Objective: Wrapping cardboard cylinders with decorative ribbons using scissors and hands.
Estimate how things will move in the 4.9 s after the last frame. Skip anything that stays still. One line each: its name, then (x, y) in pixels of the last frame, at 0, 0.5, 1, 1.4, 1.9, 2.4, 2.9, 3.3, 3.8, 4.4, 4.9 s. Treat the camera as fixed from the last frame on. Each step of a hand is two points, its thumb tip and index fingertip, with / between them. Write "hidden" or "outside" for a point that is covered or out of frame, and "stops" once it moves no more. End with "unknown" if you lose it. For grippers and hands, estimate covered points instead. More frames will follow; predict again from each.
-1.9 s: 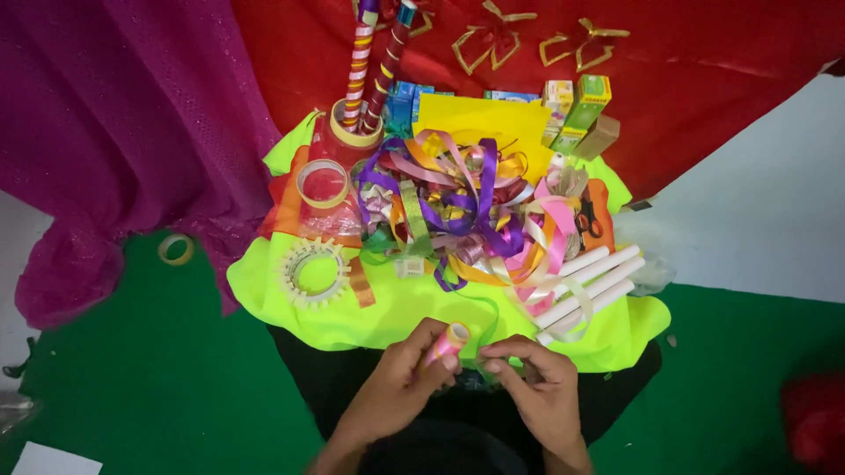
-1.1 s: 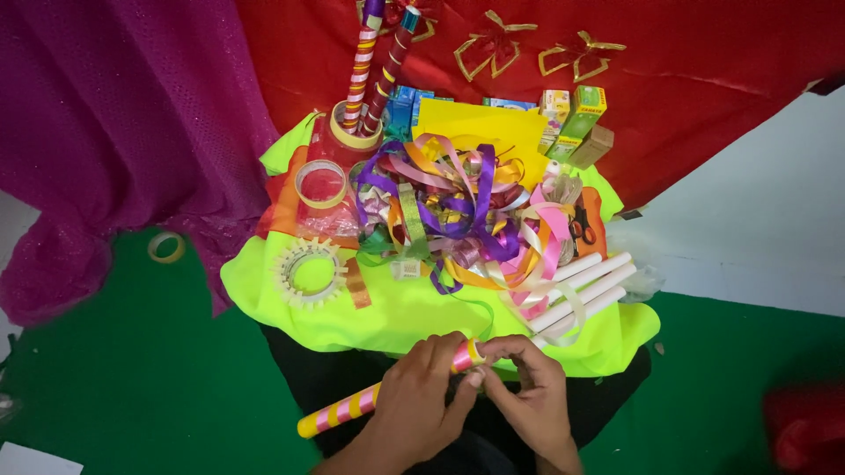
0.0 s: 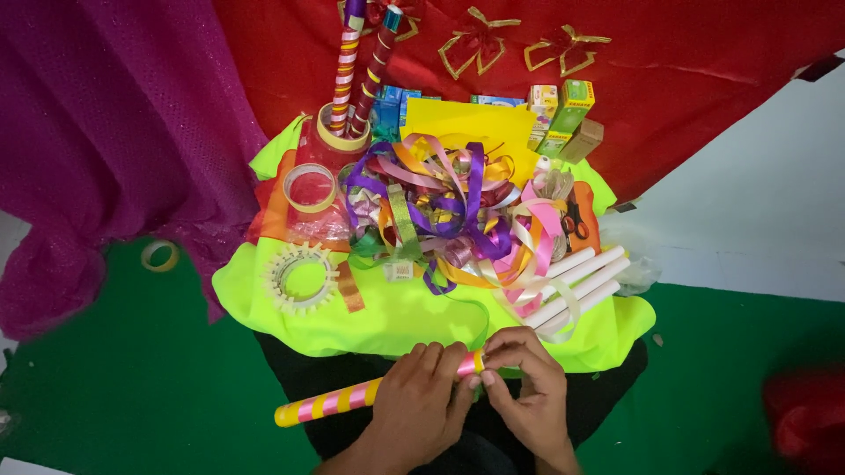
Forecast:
yellow tube with pink spiral ribbon: (379, 391) (393, 391) (451, 364) (452, 365) (454, 364) (457, 361) (459, 358) (457, 360) (404, 393) (389, 385) (396, 386)
sheer green ribbon: (481, 380) (473, 378) (475, 377) (477, 378) (477, 378) (478, 377) (478, 374) (478, 372) (476, 369) (474, 364) (469, 361)
left hand: (476, 379)/(466, 353) (463, 373)/(466, 364) (468, 372)/(463, 376) (472, 382)/(460, 378) (472, 378)/(457, 380) (474, 375)/(459, 381) (475, 372)/(461, 378) (476, 372)/(461, 377) (470, 375)/(459, 367) (465, 369)/(462, 360) (459, 349)/(455, 375)
right hand: (481, 378)/(483, 370) (473, 384)/(473, 364) (477, 375)/(475, 361) (480, 381)/(476, 364) (479, 377)/(475, 363) (476, 377)/(476, 362) (481, 370)/(478, 360) (480, 370)/(478, 360) (476, 369)/(474, 360) (478, 365)/(474, 356) (475, 363)/(468, 345)

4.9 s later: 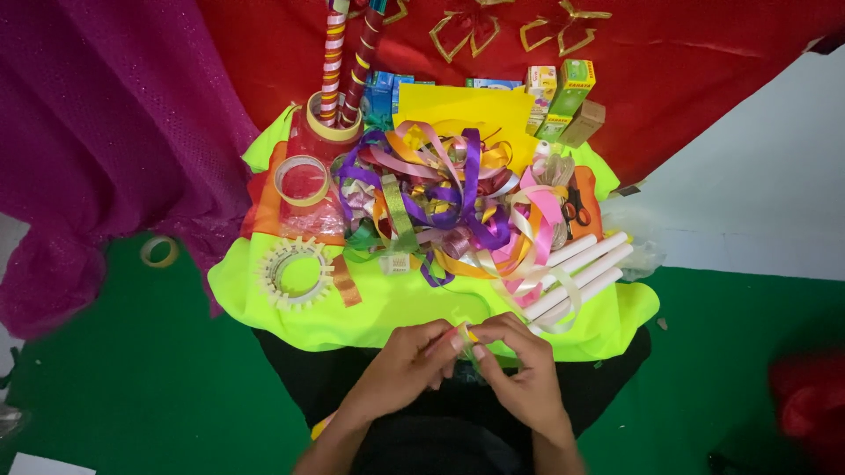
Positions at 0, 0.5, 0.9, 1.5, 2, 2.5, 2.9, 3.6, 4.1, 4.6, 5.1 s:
yellow tube with pink spiral ribbon: (396, 379) (408, 384) (411, 388) (384, 389) (373, 394) (373, 393) (360, 398) (327, 416) (326, 413) (320, 417) (326, 390)
sheer green ribbon: (470, 352) (459, 331) (461, 333) (461, 350) (453, 352) (452, 352) (446, 366) (417, 371) (418, 368) (416, 372) (444, 377)
tape ring fringed with cut tape pieces: (296, 272) (296, 272) (296, 272) (296, 272) (296, 272) (296, 272) (296, 272) (296, 272) (296, 272) (301, 254) (303, 258)
small piece of tape: hidden hidden hidden hidden hidden hidden hidden (349, 268) (352, 265) (364, 272) (440, 354)
left hand: (459, 340)/(456, 367) (445, 318)/(456, 344) (440, 311)/(454, 343) (451, 359)/(451, 358) (445, 368)/(435, 370) (445, 368)/(440, 359) (425, 370)/(420, 366) (386, 370)/(380, 377) (383, 367)/(380, 372) (380, 368)/(377, 374) (424, 378)/(416, 374)
right hand: (476, 354)/(469, 336) (468, 338)/(465, 307) (466, 336)/(464, 308) (459, 357)/(466, 341) (456, 360)/(457, 353) (453, 356)/(456, 353) (449, 339)/(444, 331) (355, 270)/(361, 270) (357, 265)/(358, 266) (373, 273)/(374, 271) (460, 358)/(458, 354)

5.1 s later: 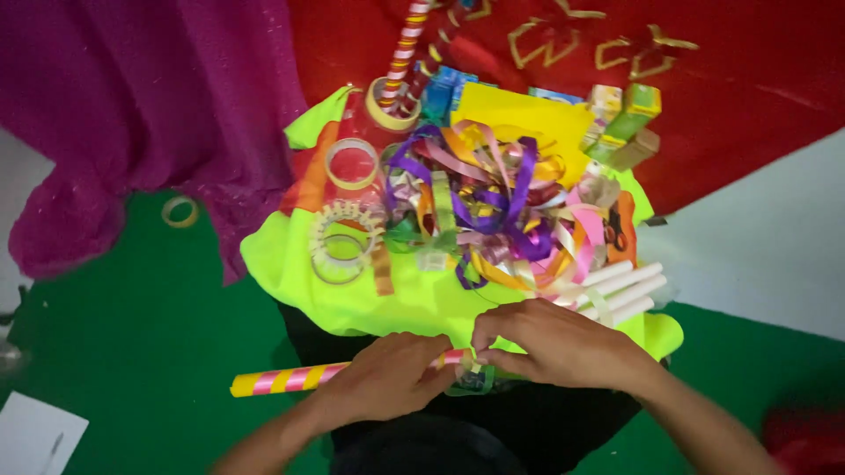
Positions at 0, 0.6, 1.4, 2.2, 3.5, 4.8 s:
yellow tube with pink spiral ribbon: (351, 373) (358, 374) (359, 375) (368, 369) (387, 379) (399, 382)
sheer green ribbon: (471, 377) (479, 386) (478, 386) (481, 384) (516, 373) (517, 375)
left hand: (451, 375)/(442, 370) (459, 385)/(441, 385) (459, 382)/(447, 386) (469, 369)/(451, 370) (485, 373)/(478, 346) (484, 377)/(484, 351)

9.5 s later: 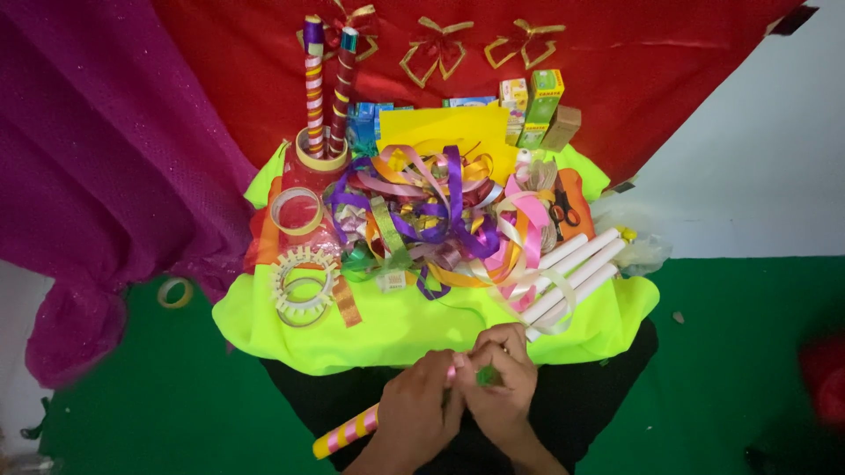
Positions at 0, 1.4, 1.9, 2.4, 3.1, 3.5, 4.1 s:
yellow tube with pink spiral ribbon: (389, 408) (444, 381) (439, 410) (442, 400) (440, 408) (425, 410) (430, 407)
left hand: (463, 388)/(456, 364) (454, 365)/(457, 387) (455, 372)/(461, 395) (456, 372)/(460, 391) (455, 369)/(461, 395) (449, 365)/(469, 375) (451, 366)/(461, 390)
right hand: (454, 361)/(468, 374) (454, 378)/(459, 367) (458, 389)/(463, 384) (474, 400)/(463, 378) (459, 389)/(464, 382) (458, 390)/(463, 351) (454, 385)/(459, 357)

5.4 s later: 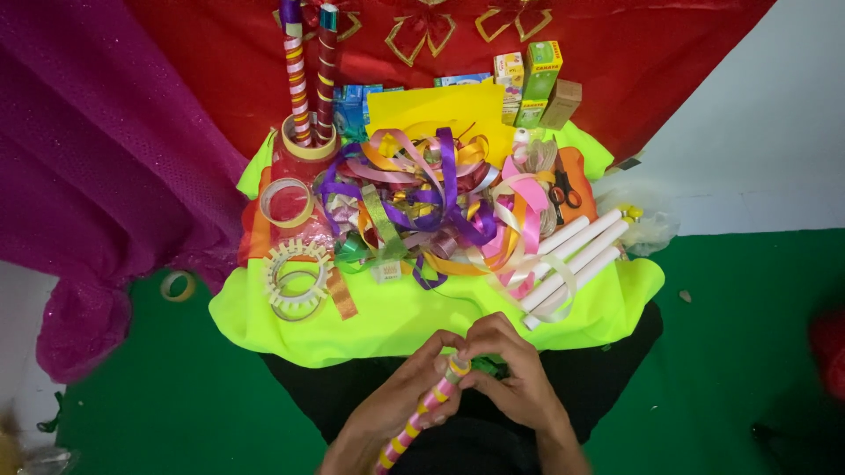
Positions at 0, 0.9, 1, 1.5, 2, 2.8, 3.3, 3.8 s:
yellow tube with pink spiral ribbon: (421, 416) (418, 389) (415, 389) (436, 377) (426, 411) (431, 407) stops
sheer green ribbon: (478, 365) (464, 379) (463, 379) (454, 378) (451, 371) (471, 367) (464, 358) (460, 360)
left hand: (442, 350)/(468, 351) (449, 394)/(452, 367) (466, 404)/(454, 364) (448, 389)/(446, 357) (444, 377)/(446, 344) (435, 362)/(450, 340) (437, 353)/(461, 330) (433, 349)/(459, 329)
right hand: (457, 383)/(462, 358) (459, 397)/(469, 384) (458, 398)/(469, 381) (463, 389)/(471, 360) (464, 378)/(467, 355) (458, 369)/(465, 348) (454, 360)/(462, 342) (456, 363)/(459, 339)

